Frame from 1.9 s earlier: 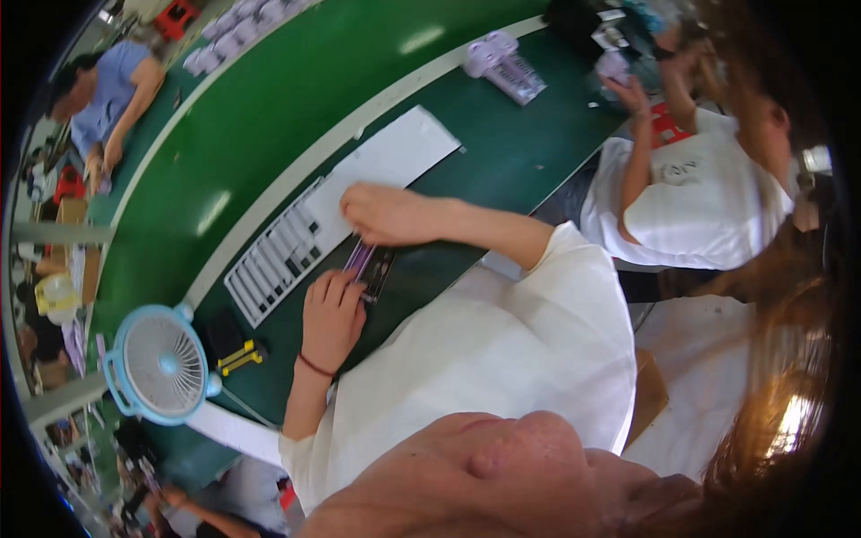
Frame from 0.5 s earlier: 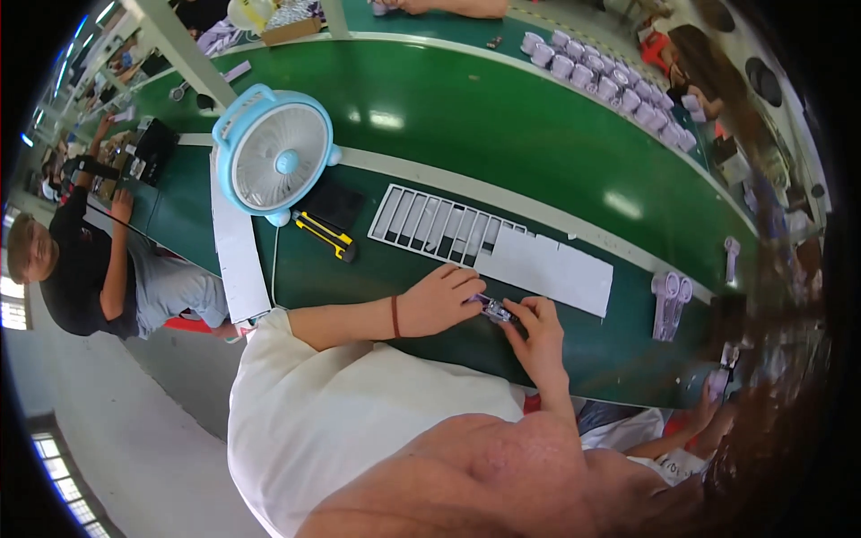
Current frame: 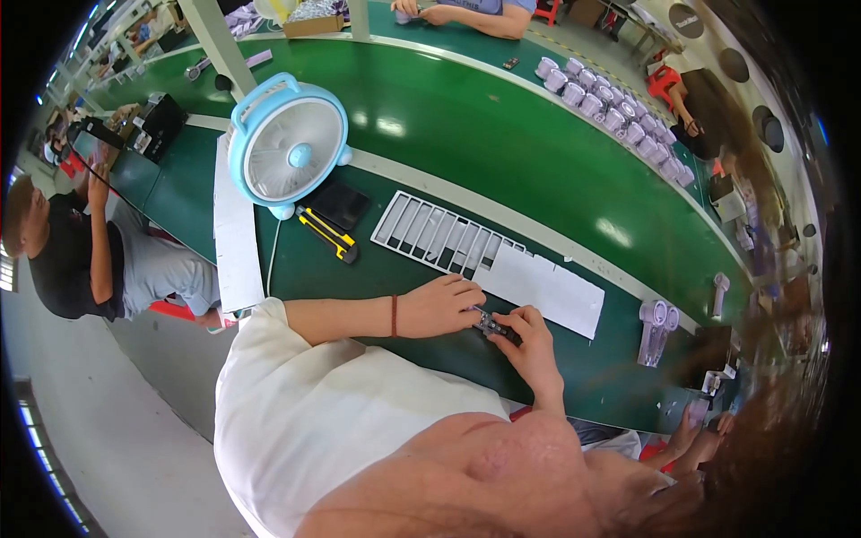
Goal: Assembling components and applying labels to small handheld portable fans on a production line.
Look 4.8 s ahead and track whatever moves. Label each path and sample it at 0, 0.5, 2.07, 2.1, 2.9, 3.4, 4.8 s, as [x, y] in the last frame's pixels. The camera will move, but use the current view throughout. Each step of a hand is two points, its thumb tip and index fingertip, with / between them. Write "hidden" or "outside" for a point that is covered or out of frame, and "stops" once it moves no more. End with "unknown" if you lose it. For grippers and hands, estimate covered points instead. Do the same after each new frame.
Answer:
lilac handheld fan body with circuit board: [487, 323] [487, 324] [463, 313] [463, 314] [638, 312] [633, 318] [633, 318]
left hand: [464, 322]/[468, 316] [464, 324]/[468, 320] [443, 320]/[484, 282] [444, 321]/[483, 279] [369, 353]/[386, 353] [297, 358]/[310, 362] [292, 374]/[300, 382]
right hand: [494, 339]/[498, 317] [501, 343]/[503, 319] [456, 331]/[486, 286] [455, 332]/[480, 287] [624, 310]/[652, 303] [585, 352]/[593, 351] [498, 438]/[503, 439]

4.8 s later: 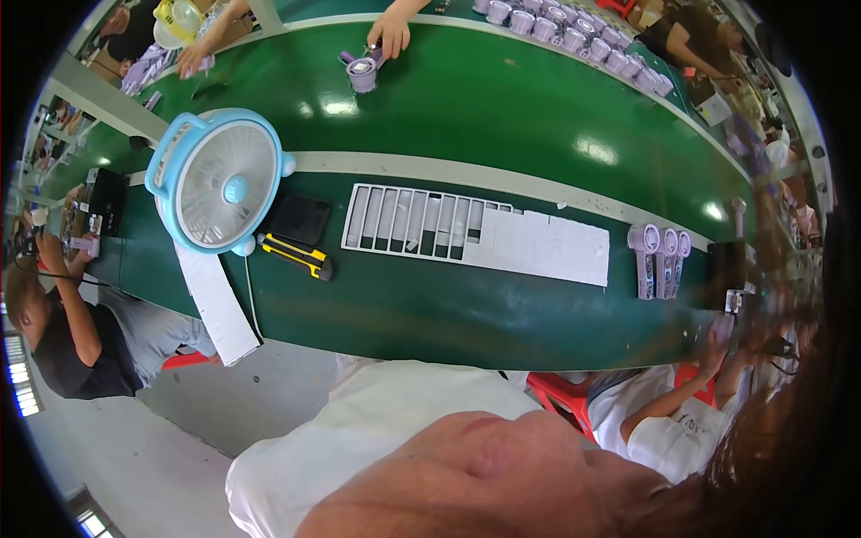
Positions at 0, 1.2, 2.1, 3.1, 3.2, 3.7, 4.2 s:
lilac handheld fan body with circuit board: [363, 71] [363, 71] [363, 71] [363, 71] [363, 71] [363, 71] [441, 65]
left hand: [313, 389]/[323, 395] [310, 394]/[316, 401] [320, 368]/[318, 375] [314, 389]/[311, 396] [316, 389]/[313, 396] [398, 287]/[404, 274] [453, 92]/[434, 60]
right hand: [532, 394]/[536, 393] [523, 403]/[529, 398] [528, 414]/[535, 409] [482, 282]/[481, 260] [480, 277]/[478, 245] [483, 265]/[478, 242] [481, 270]/[477, 244]

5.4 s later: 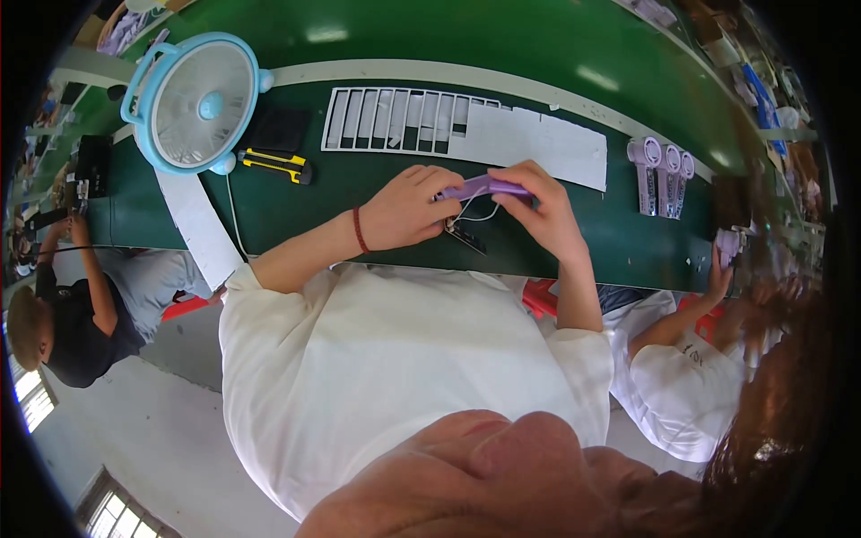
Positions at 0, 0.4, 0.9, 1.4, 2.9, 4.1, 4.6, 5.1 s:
lilac handheld fan body with circuit board: [471, 188] [483, 209] [477, 199] [452, 201] [452, 201] [473, 192] stops
left hand: [439, 223]/[452, 213] [442, 232]/[456, 230] [452, 229]/[463, 217] [428, 175]/[442, 161] [432, 174]/[458, 139] [447, 230]/[460, 216] [446, 225]/[455, 217] [447, 226]/[452, 218]
right hand: [498, 202]/[490, 174] [477, 177]/[470, 168] [504, 212]/[496, 200] [481, 158]/[473, 148] [509, 99]/[511, 56] [497, 201]/[496, 194] [497, 196]/[497, 190] [502, 191]/[503, 181]

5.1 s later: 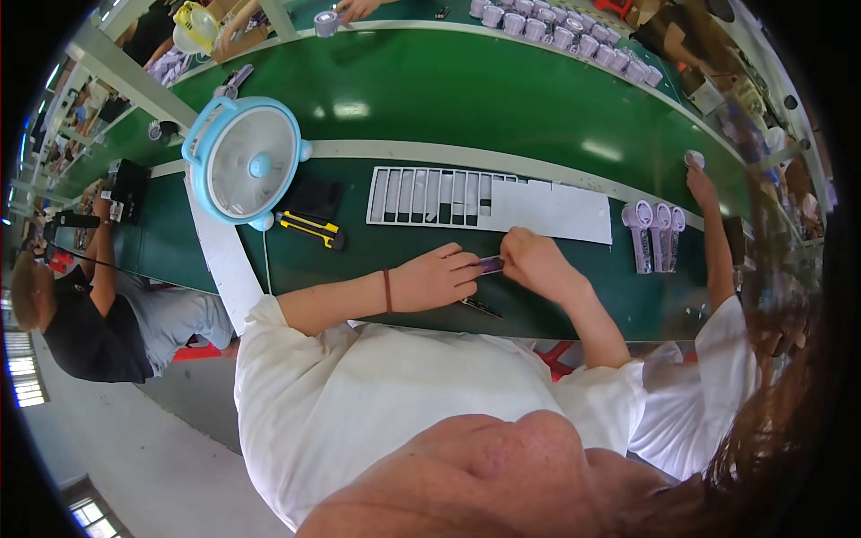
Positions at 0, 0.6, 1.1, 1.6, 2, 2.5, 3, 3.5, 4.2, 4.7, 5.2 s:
lilac handheld fan body with circuit board: [487, 266] [491, 267] [483, 276] [479, 274] [491, 281] [456, 269] [572, 231] [634, 212] [672, 231] [674, 244] [674, 244]
lilac handheld fan body with circuit board: [328, 22] [328, 22] [328, 22] [328, 22] [328, 22] [328, 22] [328, 22] [328, 22] [328, 22] [431, 62] [536, 229]
left hand: [460, 294]/[465, 286] [471, 287]/[474, 273] [463, 283]/[467, 277] [468, 283]/[480, 259] [472, 287]/[484, 278] [457, 287]/[478, 240] [452, 281]/[462, 229] [457, 277]/[474, 237] [454, 146]/[458, 119] [436, 89]/[423, 61] [479, 217]/[515, 207]
right hand: [509, 262]/[510, 253] [494, 297]/[495, 279] [509, 296]/[507, 273] [496, 289]/[491, 270] [500, 297]/[502, 270] [461, 307]/[470, 263] [548, 246]/[581, 213] [616, 218]/[643, 200] [644, 228]/[675, 211] [500, 266]/[504, 239] [509, 232]/[527, 205]

